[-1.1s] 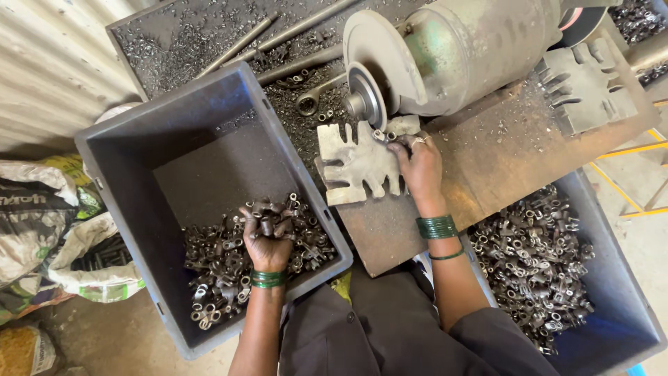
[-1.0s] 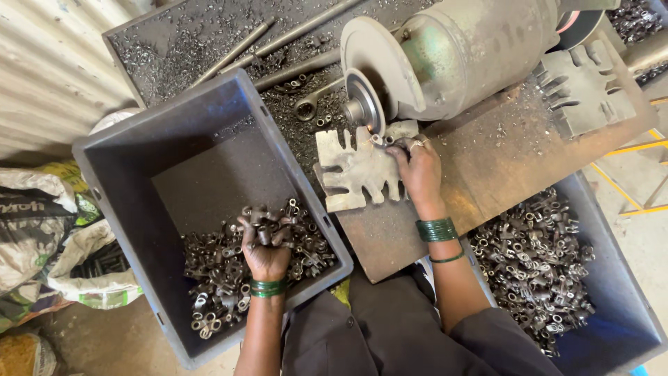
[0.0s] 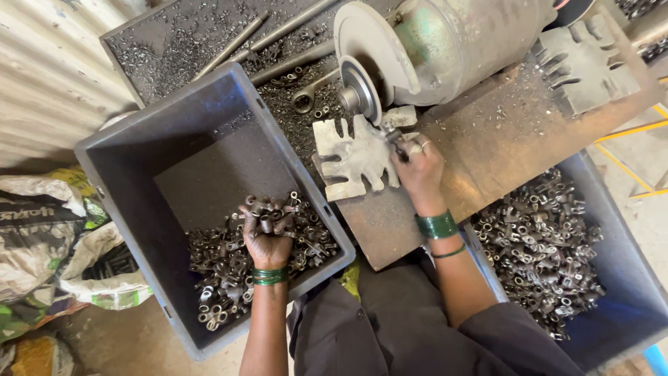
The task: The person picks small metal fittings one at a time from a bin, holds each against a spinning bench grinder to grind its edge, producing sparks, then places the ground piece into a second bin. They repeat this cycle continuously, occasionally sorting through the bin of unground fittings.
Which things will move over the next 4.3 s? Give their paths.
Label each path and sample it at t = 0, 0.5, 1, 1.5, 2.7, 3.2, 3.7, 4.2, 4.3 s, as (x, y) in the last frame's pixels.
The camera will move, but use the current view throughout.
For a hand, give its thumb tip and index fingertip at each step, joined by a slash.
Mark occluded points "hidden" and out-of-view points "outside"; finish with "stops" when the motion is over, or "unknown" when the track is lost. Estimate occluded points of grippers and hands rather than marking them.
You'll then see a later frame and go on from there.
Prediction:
small metal fitting: (394, 137) (382, 126) (437, 140) (401, 190) (327, 242) (333, 237) (368, 204) (411, 150) (408, 145)
handful of metal fittings: (267, 217) (270, 218) (263, 237) hidden hidden hidden hidden hidden hidden
left hand: (240, 208)/(250, 199) (246, 210)/(251, 202) (283, 230)/(276, 219) outside/(330, 350) (336, 336)/(342, 324) (293, 181)/(281, 172) (304, 179)/(297, 178) (296, 232)/(303, 222) (318, 258)/(324, 251)
right hand: (391, 147)/(400, 145) (384, 137)/(398, 134) (442, 152)/(455, 141) (396, 199)/(399, 185) (329, 242)/(334, 229) (326, 245)/(327, 233) (372, 203)/(366, 196) (413, 159)/(422, 151) (408, 157)/(418, 152)

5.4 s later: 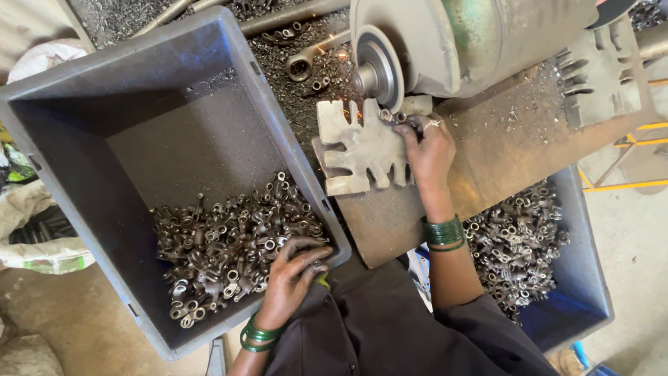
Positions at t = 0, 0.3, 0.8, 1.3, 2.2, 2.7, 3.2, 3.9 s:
small metal fitting: hidden hidden hidden (313, 261) (254, 248) (415, 146) (404, 141) (398, 117)
left hand: (321, 268)/(329, 249) (323, 265)/(328, 248) (323, 265)/(326, 248) (322, 264)/(325, 247) (253, 247)/(251, 234) (205, 275)/(141, 259) (244, 270)/(199, 247) (213, 257)/(199, 252)
right hand: (398, 127)/(409, 122) (396, 130)/(407, 132) (396, 136)/(408, 134) (396, 132)/(408, 134) (285, 278)/(281, 248) (421, 156)/(421, 142) (407, 153)/(418, 143) (400, 125)/(412, 118)

